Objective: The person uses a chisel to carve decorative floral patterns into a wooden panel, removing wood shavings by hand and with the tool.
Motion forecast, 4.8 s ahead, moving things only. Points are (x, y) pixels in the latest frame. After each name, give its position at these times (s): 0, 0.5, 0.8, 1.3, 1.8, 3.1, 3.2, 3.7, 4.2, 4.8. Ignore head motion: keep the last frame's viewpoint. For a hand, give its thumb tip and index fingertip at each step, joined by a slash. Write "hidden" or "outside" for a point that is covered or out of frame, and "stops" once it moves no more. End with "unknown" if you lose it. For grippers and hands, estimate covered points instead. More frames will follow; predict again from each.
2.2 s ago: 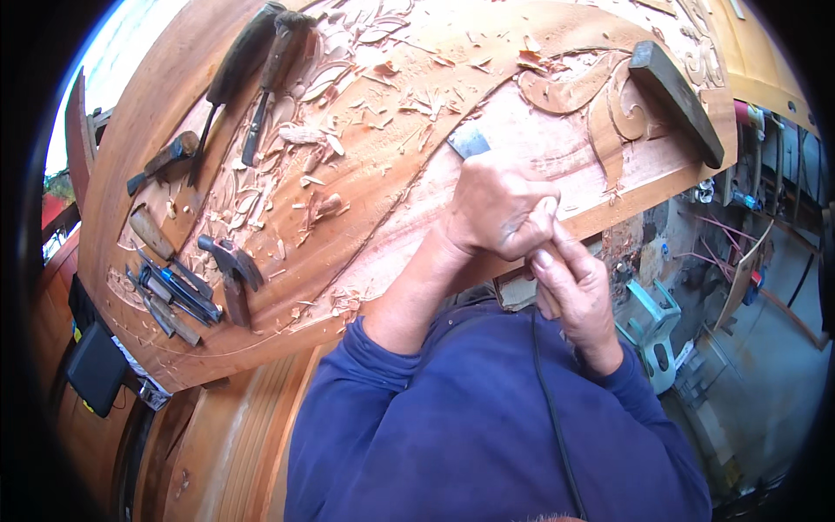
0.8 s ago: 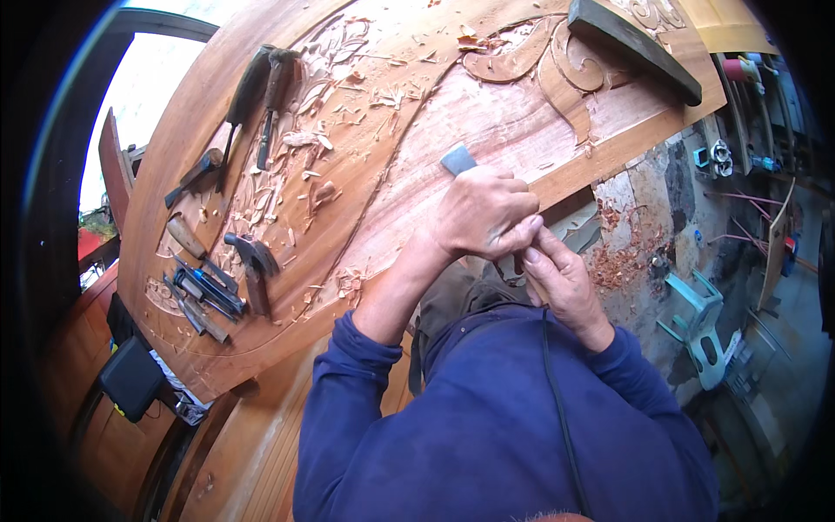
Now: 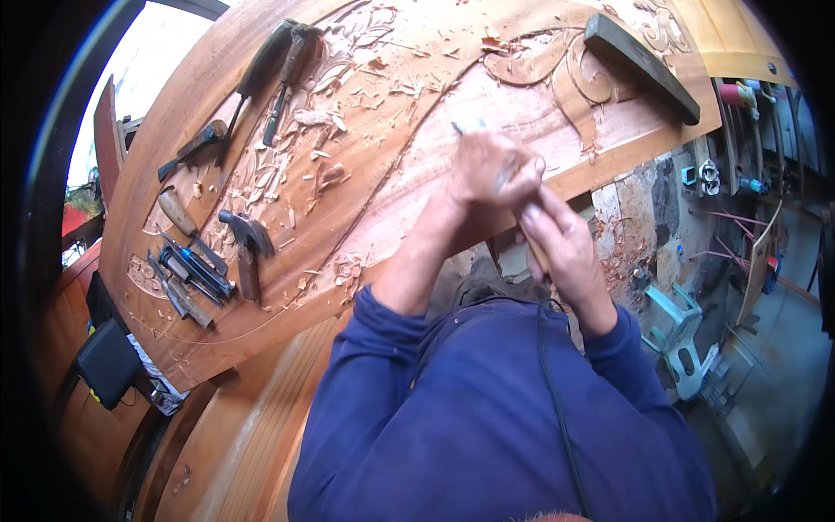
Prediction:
wide flat chisel with wooden handle: (509, 197) (508, 187) (507, 173) (512, 175) (501, 170) (513, 162) (515, 169) (523, 138) (521, 146) (526, 147)
left hand: (536, 168)/(514, 175) (535, 159)/(517, 169) (535, 136)/(513, 149) (536, 143)/(525, 152) (532, 158)/(518, 159) (538, 128)/(520, 142) (536, 134)/(522, 144) (540, 120)/(530, 129) (542, 122)/(523, 136) (554, 129)/(538, 137)
right hand: (530, 211)/(519, 177) (530, 201)/(521, 169) (529, 182)/(518, 153) (534, 185)/(522, 158) (538, 203)/(523, 169) (539, 171)/(523, 143) (538, 176)/(524, 146) (549, 159)/(536, 122) (545, 165)/(529, 137) (556, 165)/(542, 136)

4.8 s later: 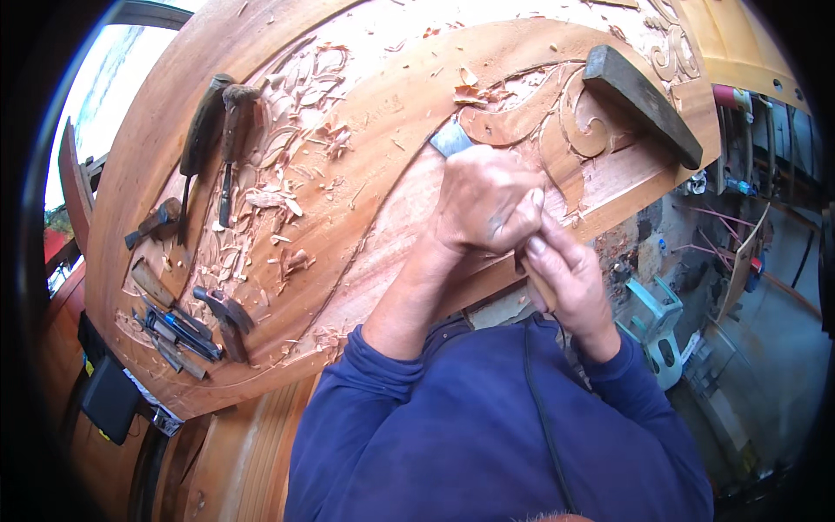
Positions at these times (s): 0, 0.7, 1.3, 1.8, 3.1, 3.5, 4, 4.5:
wide flat chisel with wooden handle: (502, 218) (546, 240) (505, 280) (506, 258) (502, 218) (504, 219) (451, 300) (449, 281)
left hand: (537, 201)/(517, 204) (451, 249)/(461, 206) (544, 272)/(539, 255) (538, 232)/(520, 225) (532, 197)/(522, 203) (549, 228)/(529, 212) (481, 276)/(461, 280) (477, 261)/(458, 263)
right hand: (534, 243)/(522, 199) (560, 287)/(555, 239) (533, 290)/(514, 265) (529, 268)/(511, 230) (529, 238)/(508, 201) (540, 254)/(522, 229) (476, 312)/(456, 291) (472, 297)/(457, 263)

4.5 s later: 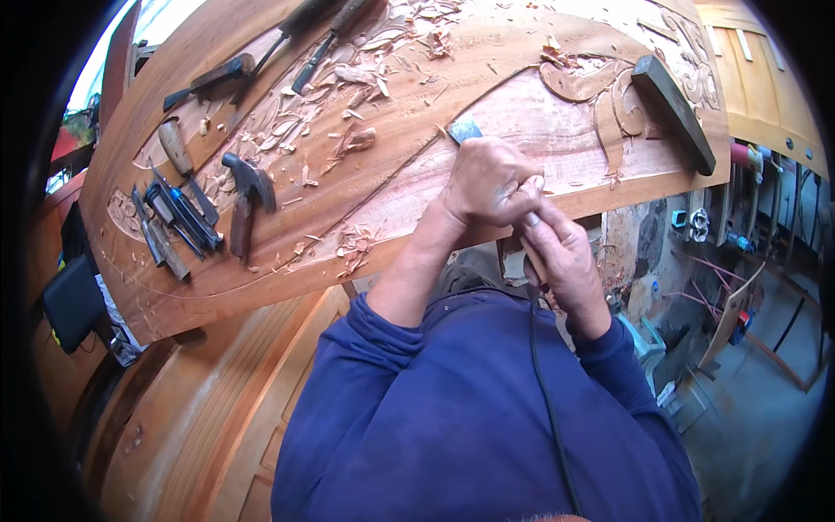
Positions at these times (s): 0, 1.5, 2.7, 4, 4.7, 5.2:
wide flat chisel with wooden handle: (506, 202) (508, 211) (517, 193) (521, 232) (528, 224) (537, 220)
left hand: (539, 185)/(516, 190) (540, 188)/(519, 191) (546, 169)/(541, 160) (558, 228)/(542, 223) (563, 212)/(556, 213) (565, 212)/(563, 216)
right hand: (529, 217)/(514, 191) (528, 224)/(517, 193) (544, 206)/(528, 178) (538, 250)/(514, 241) (546, 236)/(526, 219) (558, 232)/(536, 219)

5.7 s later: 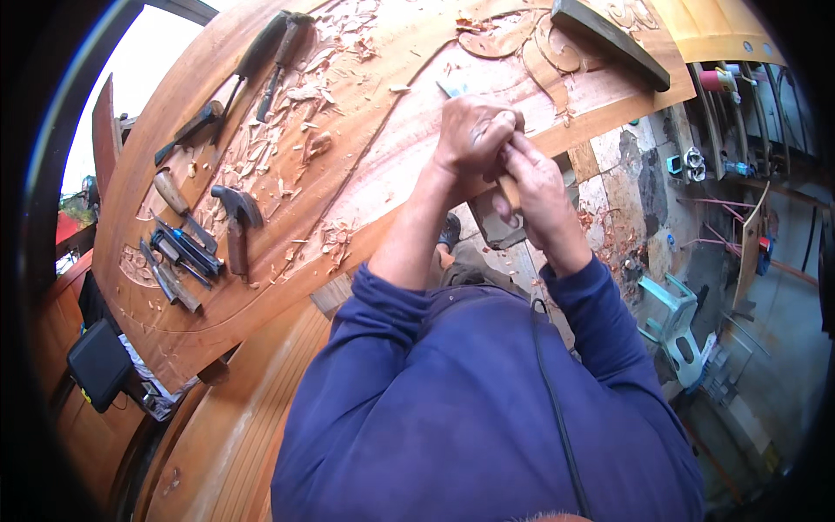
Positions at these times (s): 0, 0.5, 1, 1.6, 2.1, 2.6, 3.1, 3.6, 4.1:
wide flat chisel with wooden handle: (485, 147) (493, 168) (487, 152) (494, 164) (484, 178) (473, 166) (480, 154) (505, 144) (575, 147)
left hand: (523, 144)/(514, 137) (519, 148)/(517, 156) (515, 127)/(512, 139) (519, 137)/(519, 148) (509, 156)/(506, 164) (502, 150)/(493, 159) (507, 130)/(506, 142) (533, 134)/(529, 135) (505, 204)/(527, 158)
right hand: (507, 151)/(483, 148) (513, 174)/(494, 167) (505, 157)/(484, 151) (512, 166)/(493, 158) (502, 177)/(481, 166) (493, 171)/(472, 166) (503, 156)/(483, 150) (527, 151)/(507, 142) (584, 172)/(588, 146)

